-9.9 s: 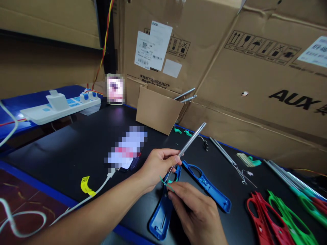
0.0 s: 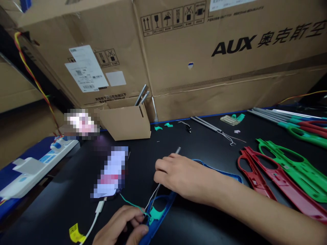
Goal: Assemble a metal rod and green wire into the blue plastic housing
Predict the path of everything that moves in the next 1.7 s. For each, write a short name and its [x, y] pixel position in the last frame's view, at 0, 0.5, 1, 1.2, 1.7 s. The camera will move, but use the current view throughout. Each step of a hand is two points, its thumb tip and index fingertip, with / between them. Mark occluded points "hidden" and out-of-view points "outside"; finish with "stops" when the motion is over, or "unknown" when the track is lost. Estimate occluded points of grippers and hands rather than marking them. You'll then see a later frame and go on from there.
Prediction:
metal rod with white wire: [168, 167] [201, 184] [224, 219] hidden hidden
right hand: [165, 181]/[164, 184] [173, 214]/[170, 216] [173, 240]/[177, 241] outside [174, 213]/[163, 221]

